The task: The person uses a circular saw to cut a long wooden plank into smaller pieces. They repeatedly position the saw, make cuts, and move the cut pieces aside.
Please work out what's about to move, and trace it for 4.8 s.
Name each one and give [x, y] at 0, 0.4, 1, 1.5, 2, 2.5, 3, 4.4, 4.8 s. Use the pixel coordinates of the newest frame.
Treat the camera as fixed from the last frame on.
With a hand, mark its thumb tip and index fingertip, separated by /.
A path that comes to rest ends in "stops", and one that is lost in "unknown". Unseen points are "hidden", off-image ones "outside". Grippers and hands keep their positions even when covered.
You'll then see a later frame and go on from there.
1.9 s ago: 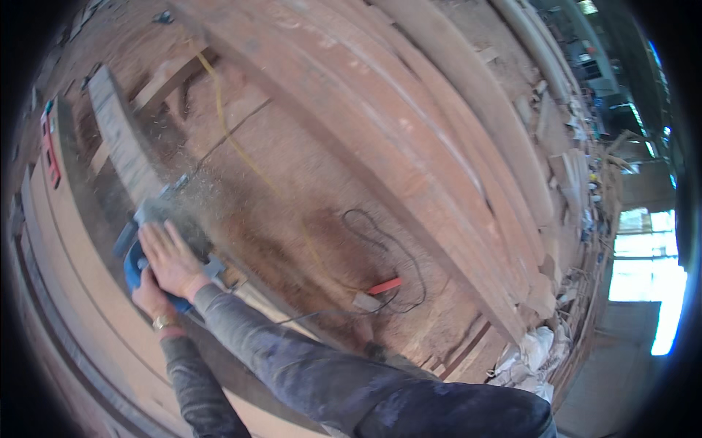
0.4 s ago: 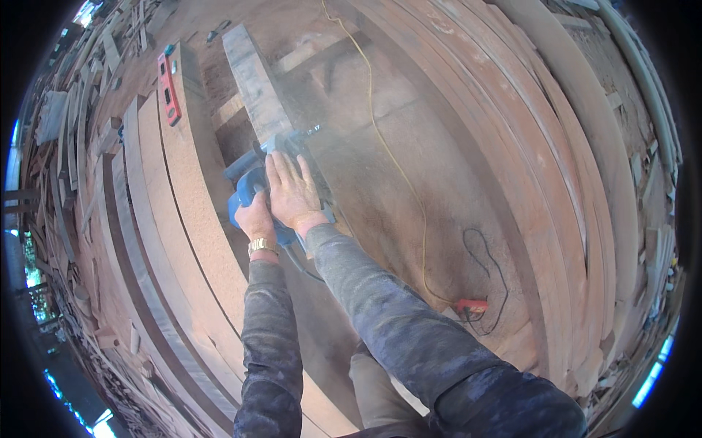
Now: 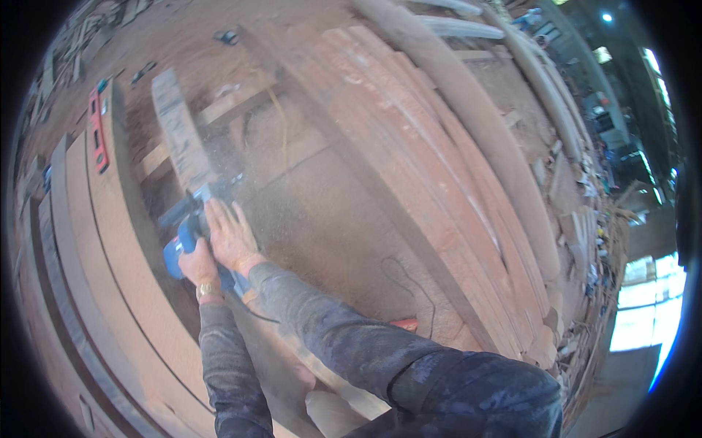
blue circular saw: [204, 234] [205, 232] [202, 214] [196, 208] [198, 207] [196, 210] [194, 206] [188, 186] [186, 177]
left hand: [200, 239]/[202, 242] [216, 232]/[215, 238] [215, 217]/[214, 225] [208, 210]/[207, 218] [208, 207]/[209, 215] [204, 205]/[205, 214] [192, 207]/[195, 214] [169, 195]/[172, 200] [165, 184]/[169, 189]
right hand: [213, 234]/[210, 203] [228, 226]/[226, 195] [226, 211]/[221, 179] [219, 204]/[215, 173] [222, 201]/[216, 169] [216, 199]/[212, 169] [202, 200]/[202, 170] [177, 186]/[182, 158] [172, 174]/[177, 146]

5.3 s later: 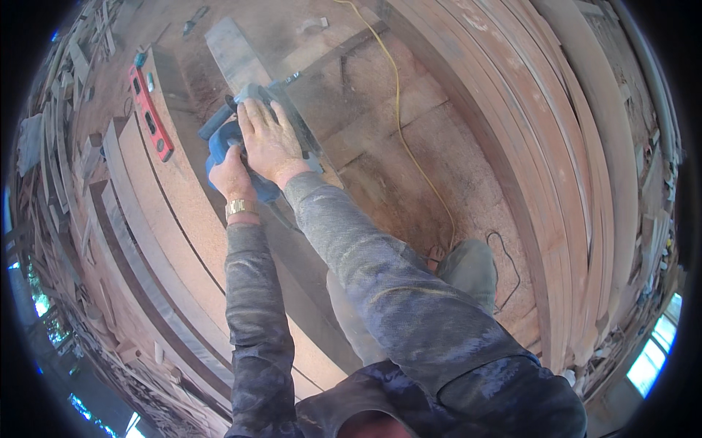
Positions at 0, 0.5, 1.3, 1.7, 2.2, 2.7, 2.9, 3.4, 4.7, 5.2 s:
blue circular saw: [252, 140] [249, 132] [241, 116] [240, 116] [236, 106] [230, 99] [230, 96] [228, 89] [241, 121] [223, 109]
left hand: [236, 147]/[240, 154] [233, 148]/[235, 152] [228, 135]/[230, 136] [228, 131]/[231, 129] [224, 119]/[228, 123] [215, 111]/[219, 116] [213, 110]/[216, 115] [204, 102]/[210, 108] [202, 78]/[205, 88] [202, 78]/[205, 89]
right hand: [241, 139]/[244, 102] [241, 140]/[240, 105] [235, 124]/[233, 95] [236, 120]/[234, 90] [236, 107]/[232, 77] [225, 102]/[223, 70] [224, 98]/[220, 67] [210, 89]/[214, 62] [213, 65]/[211, 37] [206, 66]/[209, 36]

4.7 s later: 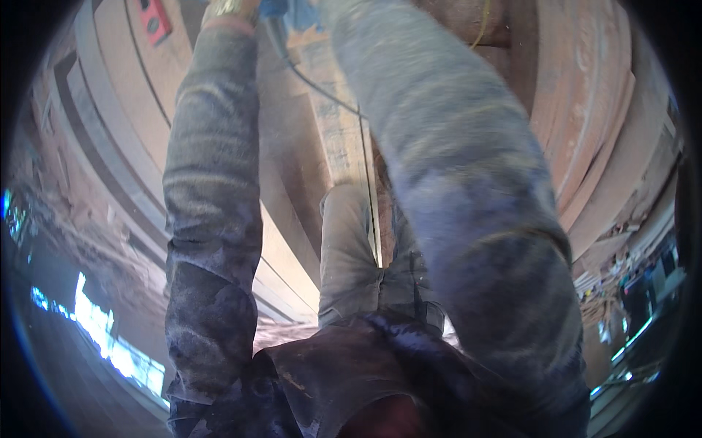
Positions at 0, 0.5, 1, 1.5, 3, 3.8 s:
blue circular saw: [287, 11] outside outside outside outside outside

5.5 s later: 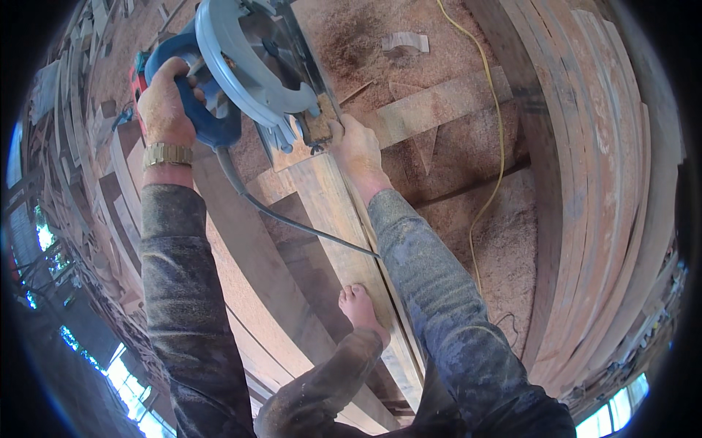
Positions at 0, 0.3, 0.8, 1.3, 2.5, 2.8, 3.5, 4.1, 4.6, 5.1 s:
blue circular saw: [239, 74] [239, 68] [236, 61] [235, 57] [232, 33] [230, 31] [197, 27] hidden hidden hidden
long thin wood strip: [364, 214] [364, 214] [364, 214] [364, 214] [347, 159] [388, 162] [416, 253] stops
left hand: [184, 63]/[186, 68] [183, 59]/[185, 64] [182, 53]/[185, 57] [181, 45]/[184, 51] [174, 25]/[176, 37] [174, 21]/[179, 32] [131, 25]/[135, 27] unknown
right hand: [331, 123]/[339, 128] [329, 119]/[337, 123] [328, 113]/[336, 116] [324, 107]/[333, 111] [315, 81]/[325, 90] [380, 140]/[383, 139] [358, 275]/[370, 255] [408, 330]/[411, 310] [378, 300]/[387, 286] [366, 293]/[374, 283]

